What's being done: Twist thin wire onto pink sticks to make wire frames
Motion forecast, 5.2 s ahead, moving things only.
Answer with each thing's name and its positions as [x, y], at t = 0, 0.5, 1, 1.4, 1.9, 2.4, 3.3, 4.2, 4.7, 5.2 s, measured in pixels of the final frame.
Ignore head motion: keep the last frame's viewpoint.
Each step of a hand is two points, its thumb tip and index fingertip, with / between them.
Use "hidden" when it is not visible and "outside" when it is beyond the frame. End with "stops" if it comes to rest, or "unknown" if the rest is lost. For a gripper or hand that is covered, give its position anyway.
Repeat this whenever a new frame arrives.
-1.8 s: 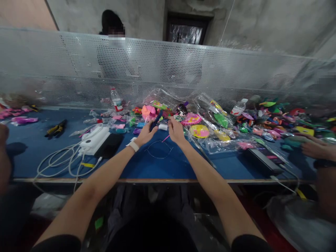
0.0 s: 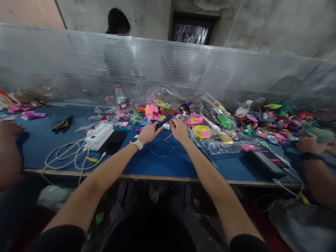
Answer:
dark blue pliers: [163, 123] [165, 124] [166, 124] [166, 124] [161, 123] [156, 121] [162, 125] [161, 126] [139, 108] [131, 117]
left hand: [163, 128]/[158, 126] [164, 128]/[162, 129] [164, 129]/[158, 135] [165, 127]/[159, 136] [159, 119]/[159, 133] [154, 115]/[155, 129] [161, 121]/[159, 134] [158, 121]/[162, 136] [144, 112]/[139, 113] [139, 118]/[132, 113]
right hand: [169, 120]/[168, 124] [172, 121]/[174, 108] [171, 123]/[169, 122] [173, 121]/[172, 126] [176, 119]/[174, 124] [177, 119]/[177, 124] [170, 121]/[169, 120] [176, 118]/[174, 118] [175, 118]/[172, 119] [173, 119]/[171, 121]

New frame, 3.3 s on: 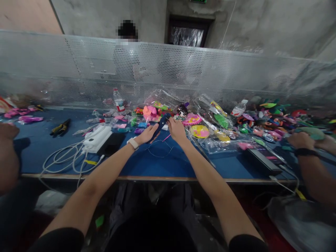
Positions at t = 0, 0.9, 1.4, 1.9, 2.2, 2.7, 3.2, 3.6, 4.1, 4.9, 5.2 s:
dark blue pliers: [160, 126] [159, 127] [136, 110] [129, 119] hidden hidden hidden hidden hidden hidden hidden
left hand: [159, 123]/[157, 136] [155, 122]/[161, 137] [142, 114]/[137, 115] [137, 120]/[130, 115] [140, 121]/[134, 114] [160, 125]/[162, 126] [157, 123]/[160, 124] [157, 127]/[159, 128] [158, 123]/[158, 126] [158, 126]/[159, 129] [158, 130]/[160, 131]
right hand: [168, 122]/[167, 121] [174, 119]/[171, 119] [172, 119]/[170, 120] [171, 120]/[169, 122] [169, 121]/[167, 122] [160, 128]/[158, 131] [163, 126]/[159, 126] [167, 128]/[164, 127] [160, 127]/[157, 128] [161, 129]/[160, 132] [167, 127]/[165, 128]

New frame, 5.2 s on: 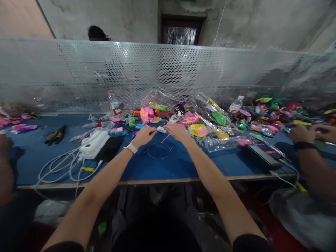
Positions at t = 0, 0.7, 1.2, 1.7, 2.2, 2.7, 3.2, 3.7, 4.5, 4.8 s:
thin wire loop: [158, 150] [158, 150] [158, 150] [158, 148] [158, 144] [157, 144] [158, 143] [158, 141] stops
left hand: [156, 132]/[158, 133] [152, 131]/[153, 131] [155, 138]/[155, 139] [160, 134]/[155, 138] [159, 130]/[157, 135] [156, 131]/[155, 134] [156, 130]/[155, 134] [156, 130]/[158, 133] stops
right hand: [165, 128]/[163, 129] [163, 129]/[160, 131] [163, 144]/[162, 143] [161, 135]/[162, 136] [162, 132]/[163, 133] [161, 131]/[160, 133] stops

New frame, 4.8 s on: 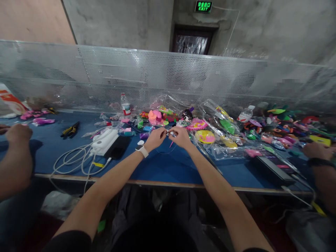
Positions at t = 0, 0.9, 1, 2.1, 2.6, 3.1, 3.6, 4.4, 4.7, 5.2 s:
thin wire loop: [166, 143] [169, 132] [169, 132] [167, 132] [170, 130] [169, 131] [166, 130] [162, 129] [161, 130] [171, 130]
left hand: [164, 133]/[166, 136] [165, 130]/[166, 132] [164, 130]/[164, 134] [160, 123]/[160, 128] [162, 122]/[162, 127] [161, 122]/[161, 127] [166, 126]/[167, 125] [154, 117]/[155, 116] [156, 118]/[157, 116] [166, 127]/[166, 127]

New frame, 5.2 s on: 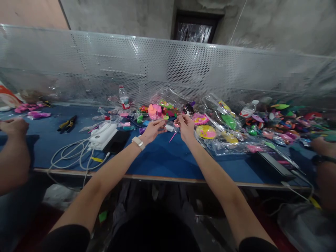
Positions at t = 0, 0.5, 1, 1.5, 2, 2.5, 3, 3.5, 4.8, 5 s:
thin wire loop: [172, 125] [175, 129] [170, 121] [167, 136] [167, 139] [168, 138] [168, 140] [168, 144] stops
left hand: [167, 121]/[167, 122] [173, 130]/[174, 130] [164, 119]/[159, 109] [165, 124]/[171, 122] [166, 126]/[171, 125] [169, 127]/[170, 129] [170, 128]/[171, 124] [171, 132]/[172, 128] [173, 130]/[169, 134] [171, 125]/[171, 125]
right hand: [179, 114]/[177, 115] [180, 114]/[179, 115] [176, 118]/[174, 118] [170, 123]/[175, 116] [168, 126]/[175, 120] [169, 129]/[173, 126] [168, 129]/[174, 127] [171, 129]/[177, 125] [168, 133]/[174, 131] [169, 129]/[176, 125]

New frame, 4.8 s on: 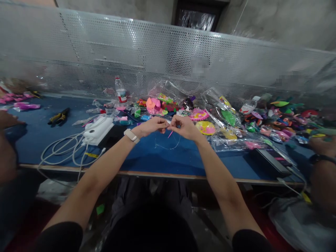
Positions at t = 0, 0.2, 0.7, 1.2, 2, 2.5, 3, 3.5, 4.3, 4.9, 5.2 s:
thin wire loop: [167, 141] [166, 138] [165, 137] [165, 135] [168, 131] [169, 126] [169, 123] [170, 122] [169, 116] stops
left hand: [172, 125]/[167, 129] [170, 120]/[171, 119] [168, 120]/[170, 121] [169, 120]/[169, 121] [170, 123]/[170, 120] [170, 119]/[169, 120] [169, 119]/[168, 119] [168, 120]/[170, 121] [164, 113]/[162, 115] stops
right hand: [167, 128]/[174, 126] [168, 124]/[176, 120] [168, 122]/[175, 119] [168, 125]/[173, 122] [170, 122]/[171, 122] [169, 122]/[170, 118] [168, 122]/[170, 118] [169, 122]/[176, 125] [171, 118]/[175, 110] [175, 111]/[177, 114] [175, 111]/[177, 114]

